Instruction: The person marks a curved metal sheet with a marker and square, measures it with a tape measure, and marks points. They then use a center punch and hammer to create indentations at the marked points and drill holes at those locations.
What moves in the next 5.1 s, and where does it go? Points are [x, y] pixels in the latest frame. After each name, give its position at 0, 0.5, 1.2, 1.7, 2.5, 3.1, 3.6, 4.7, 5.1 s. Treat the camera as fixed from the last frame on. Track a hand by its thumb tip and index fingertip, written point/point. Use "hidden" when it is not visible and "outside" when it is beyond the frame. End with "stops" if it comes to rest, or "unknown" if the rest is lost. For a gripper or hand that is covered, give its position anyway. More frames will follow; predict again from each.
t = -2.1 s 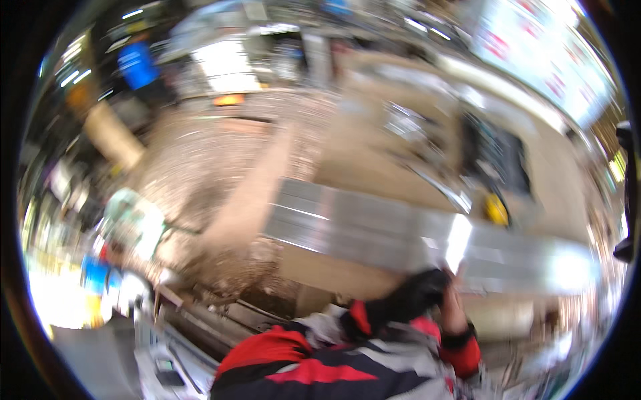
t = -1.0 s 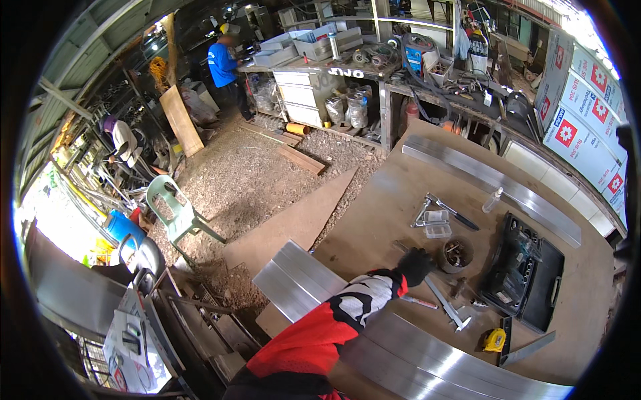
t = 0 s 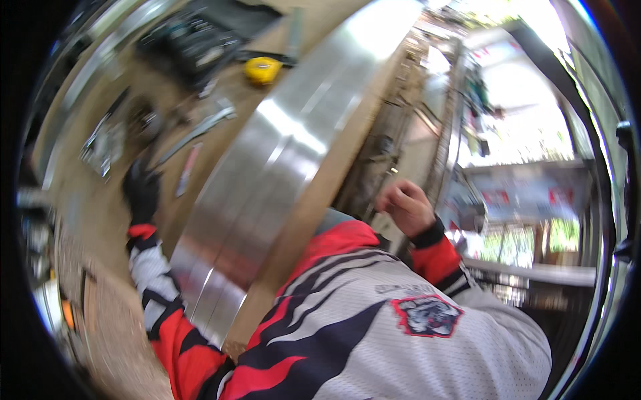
ball-peen hammer: [160, 137] [166, 134] [335, 160] [258, 123] hidden hidden [166, 169] stops
black work glove: hidden hidden hidden [431, 353] [431, 353] [429, 355] [326, 365] [276, 317] [281, 287]
left hand: [154, 174]/[142, 159] [151, 169]/[147, 166] [238, 223]/[244, 214] [289, 223]/[285, 218] [338, 384]/[328, 386] [430, 348]/[430, 356] [333, 366]/[320, 365] [266, 321]/[276, 327] [263, 292]/[271, 283]
right hand: [398, 194]/[389, 197] [427, 208]/[414, 213] [313, 143]/[305, 156] [267, 109]/[263, 99] [142, 141]/[131, 140] [193, 362]/[186, 369] [357, 330]/[343, 354] [307, 339]/[290, 314] [297, 279]/[286, 274]

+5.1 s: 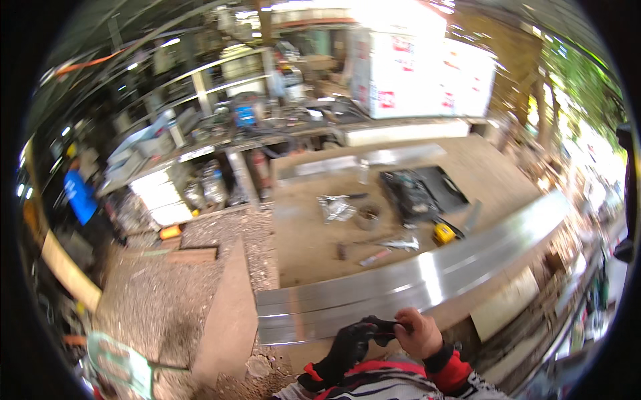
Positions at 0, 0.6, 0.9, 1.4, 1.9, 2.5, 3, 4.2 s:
black work glove: [382, 329] [317, 322] [324, 290] [337, 251] [342, 254] hidden hidden hidden
left hand: [367, 328]/[374, 330] [301, 323]/[316, 322] [351, 331]/[339, 326] [355, 311]/[340, 305] [359, 289]/[354, 285] [386, 301]/[384, 289] [371, 282]/[363, 282] [366, 268]/[363, 259]
right hand: [396, 328]/[394, 318] [337, 321]/[329, 322] [336, 292]/[336, 299] [342, 255]/[334, 242] [333, 246]/[321, 235] [363, 246]/[356, 237] [364, 234]/[369, 212] [343, 254]/[344, 244]

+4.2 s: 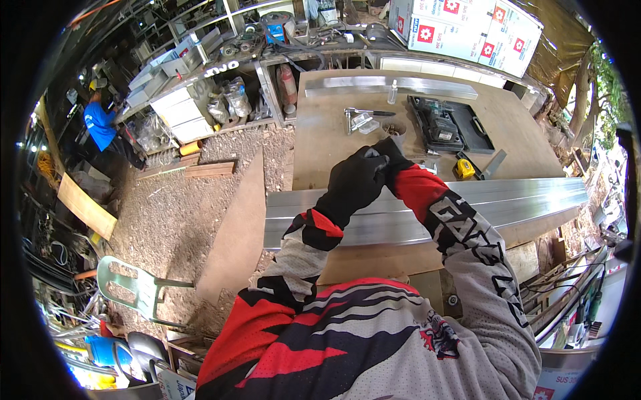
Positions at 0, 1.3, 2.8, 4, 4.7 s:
ball-peen hammer: hidden [382, 160] [453, 237] [436, 277] [433, 277]
metal center punch: hidden hidden [410, 249] [410, 187] [410, 187]
left hand: [384, 172]/[382, 162] [308, 281]/[297, 264] [406, 251]/[413, 245] [412, 187]/[410, 187] [413, 188]/[411, 187]
right hand: [361, 162]/[364, 153] [396, 169]/[391, 163] [422, 254]/[432, 254] [412, 282]/[415, 281] [407, 282]/[411, 280]

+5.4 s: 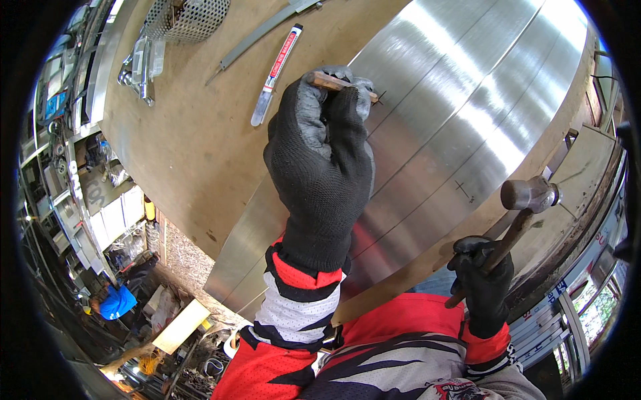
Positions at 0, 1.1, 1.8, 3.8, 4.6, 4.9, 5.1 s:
ball-peen hammer: [505, 242] hidden [543, 248] [512, 269] [511, 274] [501, 262] [568, 293]
metal center punch: [344, 87] [389, 86] [210, 219] [439, 179] [462, 179] [444, 190] [425, 200]
left hand: [358, 87]/[345, 81] [392, 102]/[381, 87] [216, 228]/[213, 196] [452, 183]/[444, 172] [458, 187]/[454, 174] [459, 185]/[455, 176] [452, 209]/[441, 187]
right hand: [460, 261]/[465, 246] [513, 293]/[602, 258] [519, 268]/[540, 243] [488, 289]/[505, 265] [498, 308]/[528, 290] [488, 304]/[515, 266] [523, 320]/[561, 300]

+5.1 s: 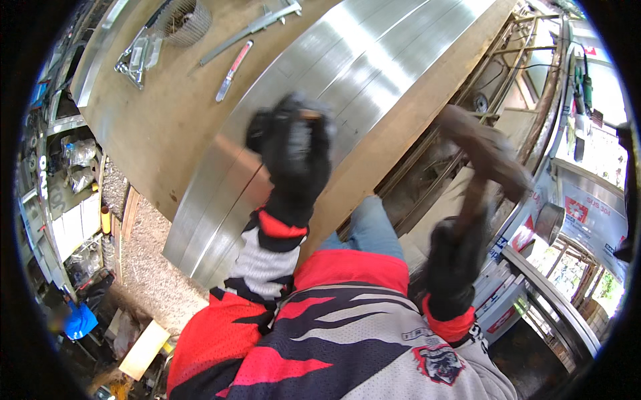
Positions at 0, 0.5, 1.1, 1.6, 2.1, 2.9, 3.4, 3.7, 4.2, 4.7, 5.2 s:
ball-peen hammer: [475, 195] [460, 209] [521, 85] [546, 33] outside [527, 5] outside outside [540, 13] [532, 27] [531, 33]
metal center punch: [311, 115] [196, 147] outside outside outside outside outside outside outside outside outside
left hand: [327, 116]/[322, 110] [193, 151]/[194, 140] outside outside outside outside outside outside outside outside outside
right hand: [440, 230]/[468, 201] [448, 228]/[463, 211] [516, 96]/[523, 84] [551, 37]/[540, 34] outside [531, 9]/[519, 11] [527, 6]/[518, 2] outside [540, 27]/[535, 15] [535, 40]/[532, 26] [535, 43]/[533, 33]

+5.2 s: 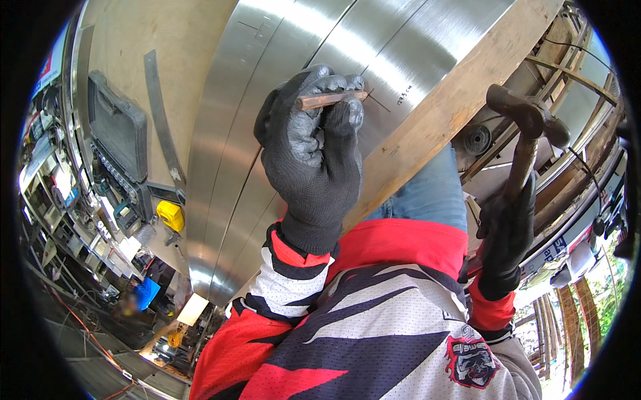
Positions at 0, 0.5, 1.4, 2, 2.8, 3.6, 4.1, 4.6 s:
ball-peen hammer: [520, 168] [515, 169] [509, 231] [599, 162] hidden hidden hidden hidden
metal center punch: [333, 99] [333, 98] [385, 89] [78, 215] hidden hidden hidden hidden
left hand: [347, 99]/[328, 75] [349, 101]/[331, 76] [382, 99]/[369, 84] [76, 215]/[78, 192] unknown
right hand: [501, 205]/[525, 167] [494, 205]/[515, 167] [483, 267]/[522, 245] [572, 195]/[603, 161] unknown

